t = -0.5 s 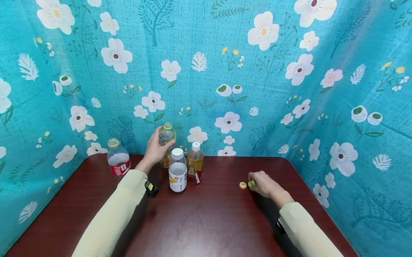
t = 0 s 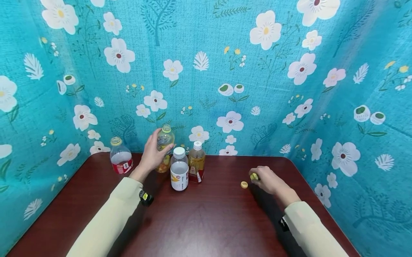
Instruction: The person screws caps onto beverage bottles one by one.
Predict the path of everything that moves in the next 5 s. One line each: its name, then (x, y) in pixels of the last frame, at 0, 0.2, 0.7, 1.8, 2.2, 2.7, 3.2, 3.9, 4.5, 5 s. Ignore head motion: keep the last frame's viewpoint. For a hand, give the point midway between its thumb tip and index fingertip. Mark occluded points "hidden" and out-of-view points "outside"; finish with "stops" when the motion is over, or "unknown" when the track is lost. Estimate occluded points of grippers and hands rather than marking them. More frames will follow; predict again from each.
clear bottle with yellow label: (165, 149) (162, 154) (159, 161) (168, 183) (183, 186) (189, 185) stops
bright yellow bottle cap: (254, 176) (254, 174) (250, 170) (240, 167) (235, 168) (227, 167) (219, 165) (209, 164) stops
left hand: (170, 136) (167, 139) (164, 147) (175, 167) (193, 173) (200, 174) (205, 175) stops
right hand: (254, 179) (254, 177) (250, 172) (239, 169) (234, 171) (227, 169) (221, 168) (211, 167) (208, 168) (208, 169)

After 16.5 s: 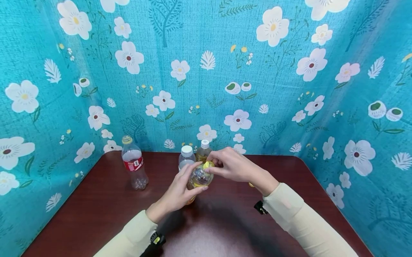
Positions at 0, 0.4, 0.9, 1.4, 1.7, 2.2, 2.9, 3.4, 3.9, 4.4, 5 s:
clear bottle with yellow label: (196, 182) (193, 184) (178, 176) (166, 164) (166, 156) (170, 152) (173, 149) stops
bright yellow bottle cap: (208, 166) (201, 163) (179, 154) (164, 145) (164, 137) (166, 134) (170, 131) stops
left hand: (208, 175) (203, 174) (184, 165) (169, 154) (169, 146) (172, 141) (175, 138) (174, 137) (170, 134) (170, 143) (125, 147)
right hand: (209, 170) (212, 167) (231, 167) (243, 175) (247, 178) (252, 180) (253, 185) stops

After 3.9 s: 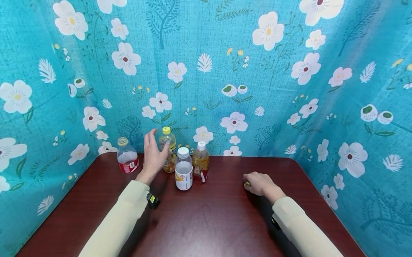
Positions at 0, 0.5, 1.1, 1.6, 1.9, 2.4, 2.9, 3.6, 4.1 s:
clear bottle with red label: (129, 165) (129, 165) (129, 165) (129, 165) (129, 165) (130, 165) (138, 165) (162, 171) (178, 176)
golden bottle cap: (247, 185) hidden hidden (247, 183) (247, 184) (246, 184) (244, 180) (232, 177) (227, 172)
left hand: (166, 135) (166, 145) (120, 148) (123, 151) (129, 154) (132, 155) (142, 155) (169, 162) (184, 168)
right hand: (249, 187) (248, 186) (248, 186) (250, 186) (251, 186) (249, 185) (247, 182) (235, 180) (229, 174)

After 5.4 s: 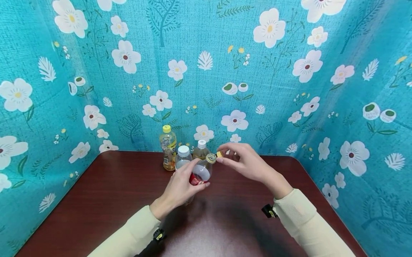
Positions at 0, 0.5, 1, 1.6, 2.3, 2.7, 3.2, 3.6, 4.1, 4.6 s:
golden bottle cap: (219, 155) (217, 157) (218, 160) (219, 161) stops
right hand: (220, 157) (219, 159) (220, 163) (221, 166) (223, 161) (224, 167) (225, 161) (223, 167) (230, 164) (223, 168)

